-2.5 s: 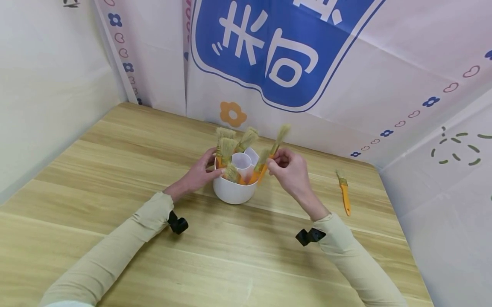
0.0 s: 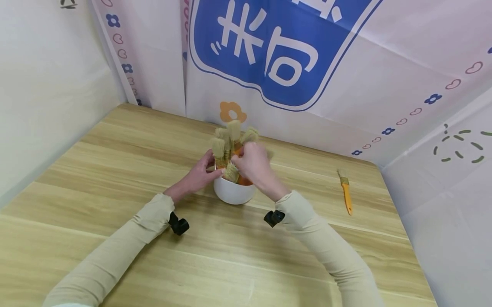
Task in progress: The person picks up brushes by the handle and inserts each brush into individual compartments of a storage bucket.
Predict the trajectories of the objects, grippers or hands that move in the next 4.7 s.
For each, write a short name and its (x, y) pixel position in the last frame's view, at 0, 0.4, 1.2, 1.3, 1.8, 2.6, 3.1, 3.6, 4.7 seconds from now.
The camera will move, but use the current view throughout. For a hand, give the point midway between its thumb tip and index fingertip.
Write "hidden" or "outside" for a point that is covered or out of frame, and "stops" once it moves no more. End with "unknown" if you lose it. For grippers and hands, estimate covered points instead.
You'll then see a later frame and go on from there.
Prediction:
right hand: (232, 162) (230, 163) (230, 156) (230, 156) (231, 156) (233, 157) (256, 136) (275, 139) (309, 172)

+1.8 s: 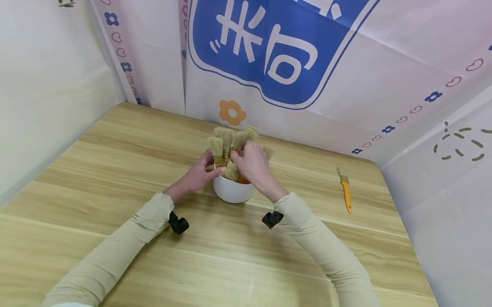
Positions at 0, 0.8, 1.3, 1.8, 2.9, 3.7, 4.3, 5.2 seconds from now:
right hand: (230, 155) (232, 156) (256, 135) (275, 138) (308, 171) (332, 193) (341, 192) (339, 189)

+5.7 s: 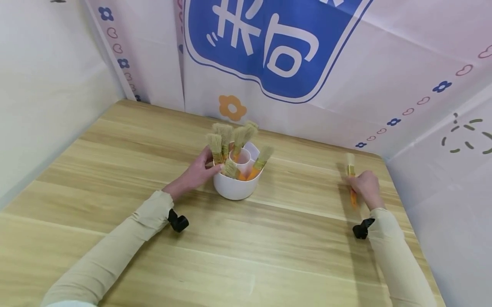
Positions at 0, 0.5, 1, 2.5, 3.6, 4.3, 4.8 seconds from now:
paintbrush with orange handle: (352, 180) (350, 169) (346, 164) (321, 156) (304, 148) (292, 140) (287, 133)
right hand: (343, 185) (341, 172) (334, 167) (308, 159) (291, 151) (280, 143) (275, 135)

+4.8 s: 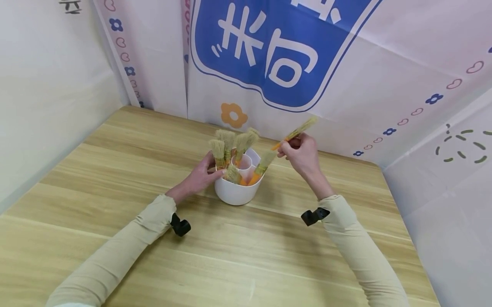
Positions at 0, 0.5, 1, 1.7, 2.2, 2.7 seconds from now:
paintbrush with orange handle: (288, 139) (283, 135) (268, 138) (242, 155) (241, 158) (237, 158)
right hand: (276, 142) (271, 140) (256, 143) (237, 162) (237, 168) (240, 169)

